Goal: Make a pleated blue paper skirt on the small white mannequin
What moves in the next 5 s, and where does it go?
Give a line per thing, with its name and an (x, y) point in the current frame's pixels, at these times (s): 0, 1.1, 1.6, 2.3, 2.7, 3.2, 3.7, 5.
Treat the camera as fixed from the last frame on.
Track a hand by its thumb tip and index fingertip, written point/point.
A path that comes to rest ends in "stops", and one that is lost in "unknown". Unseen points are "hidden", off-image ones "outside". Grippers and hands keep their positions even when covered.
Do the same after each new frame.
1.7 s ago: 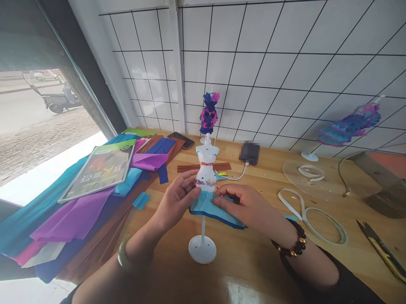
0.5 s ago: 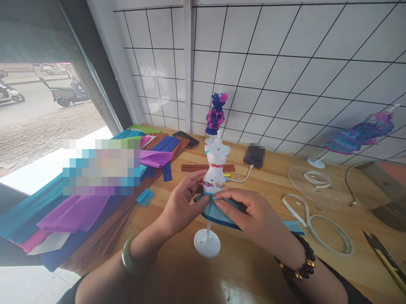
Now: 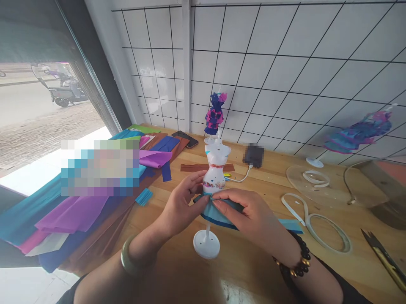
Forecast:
right hand: (217, 201)/(209, 204) (219, 199)/(221, 204) (218, 201)/(221, 204) (218, 200)/(216, 202) (218, 199)/(215, 201) (215, 203)/(217, 205) (219, 196)/(218, 200) (217, 197)/(221, 210)

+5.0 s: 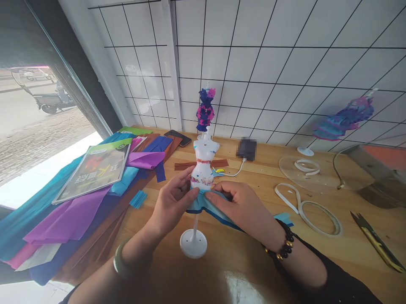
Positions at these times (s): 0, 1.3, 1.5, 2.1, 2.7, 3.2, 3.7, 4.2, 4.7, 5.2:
small white mannequin on a stand: (202, 172) (203, 172) (204, 173) (204, 174) (203, 175) (203, 174) (201, 175) (190, 173) (192, 174) (194, 174)
long light blue paper strip with dark blue edge: (214, 207) (214, 205) (214, 204) (215, 204) (214, 205) (213, 203) (212, 206) (197, 194) stops
left hand: (200, 189)/(197, 166) (202, 192)/(197, 167) (203, 192)/(198, 167) (204, 193)/(198, 169) (204, 191)/(198, 171) (203, 190)/(200, 170) (206, 191)/(197, 174) (195, 181)/(191, 174) (196, 183)/(194, 176) (198, 183)/(196, 175)
right hand: (208, 193)/(213, 205) (208, 195)/(209, 198) (209, 193)/(210, 196) (209, 193)/(212, 196) (209, 195)/(211, 197) (210, 196)/(212, 195) (207, 193)/(211, 196) (208, 205)/(200, 197) (208, 198)/(207, 204) (207, 199)/(203, 198)

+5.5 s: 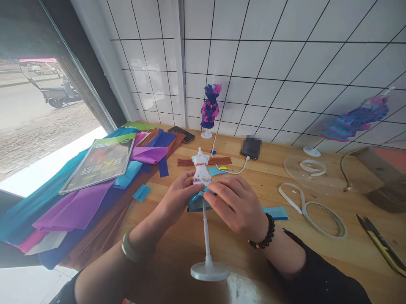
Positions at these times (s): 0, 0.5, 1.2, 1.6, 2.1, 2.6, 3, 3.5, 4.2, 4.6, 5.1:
long light blue paper strip with dark blue edge: (201, 199) (205, 194) (206, 188) (215, 196) (216, 199) (216, 199) (215, 199) (212, 199) stops
left hand: (205, 183)/(203, 174) (207, 186)/(206, 177) (201, 180)/(201, 165) (203, 184)/(196, 158) (203, 184)/(196, 156) (203, 184)/(197, 159) (206, 185)/(199, 159) (205, 187)/(198, 162) (205, 189)/(199, 162) stops
right hand: (212, 197)/(207, 198) (205, 208)/(201, 211) (207, 207)/(199, 205) (218, 180)/(216, 181) (211, 190)/(221, 199) (213, 188)/(217, 199) (211, 187)/(215, 197) (211, 189)/(214, 195) (213, 194)/(210, 196) (213, 195)/(208, 199) (213, 193)/(215, 194)

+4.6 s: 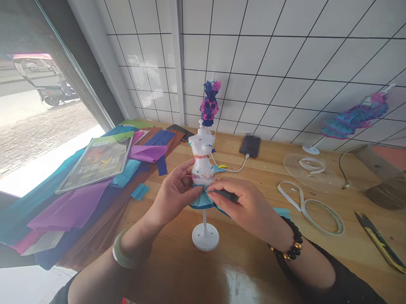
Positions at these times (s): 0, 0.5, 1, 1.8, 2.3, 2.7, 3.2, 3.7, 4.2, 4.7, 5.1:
small white mannequin on a stand: (202, 167) (203, 168) (203, 169) (192, 166) (188, 164) (191, 165) (190, 164) (193, 166) (192, 165) (196, 168) (200, 169)
long light blue paper strip with dark blue edge: (209, 199) (211, 200) (210, 200) (199, 192) (200, 186) (202, 188) (200, 188) (199, 190) (199, 188) (212, 201) (214, 201)
left hand: (204, 187)/(199, 160) (205, 188)/(200, 161) (206, 190)/(200, 163) (200, 178)/(198, 170) (196, 175)/(193, 168) (198, 177)/(197, 170) (197, 176)/(198, 169) (200, 178)/(200, 173) (199, 178)/(196, 164) (202, 185)/(194, 157) (203, 188)/(192, 154)
right hand: (212, 193)/(207, 198) (212, 191)/(214, 193) (211, 191)/(215, 195) (211, 192)/(207, 194) (206, 200)/(197, 199) (203, 206)/(198, 212) (208, 198)/(202, 200) (202, 198)/(196, 194) (195, 210)/(193, 204) (209, 186)/(211, 191) (207, 191)/(210, 197)

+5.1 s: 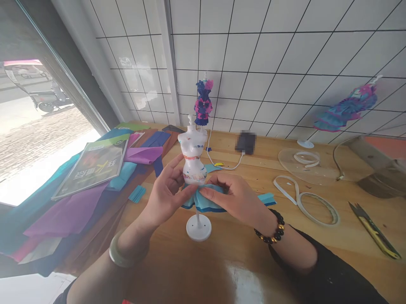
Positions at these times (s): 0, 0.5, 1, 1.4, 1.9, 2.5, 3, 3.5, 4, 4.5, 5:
left hand: (197, 187)/(185, 153) (196, 184)/(183, 153) (197, 185)/(185, 153) (199, 187)/(186, 153) (198, 188)/(187, 154) (198, 186)/(192, 160) (199, 186)/(196, 172) (199, 186)/(193, 157) (195, 183)/(190, 159) (198, 186)/(193, 161) (198, 185)/(194, 160)
right hand: (201, 189)/(206, 195) (206, 185)/(206, 188) (206, 188)/(203, 193) (205, 187)/(204, 189) (205, 187)/(206, 188) (204, 190)/(203, 190) (204, 191)/(203, 191) (204, 190)/(205, 190) (202, 189)/(203, 184) (204, 188)/(207, 193) (204, 188)/(209, 193)

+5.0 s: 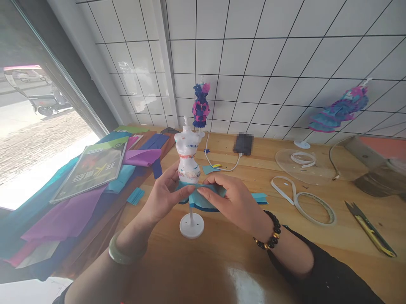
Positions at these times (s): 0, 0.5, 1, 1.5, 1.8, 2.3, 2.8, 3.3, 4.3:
left hand: (196, 186)/(191, 161) (194, 187)/(192, 164) (194, 185)/(196, 170) (198, 190)/(196, 170) stops

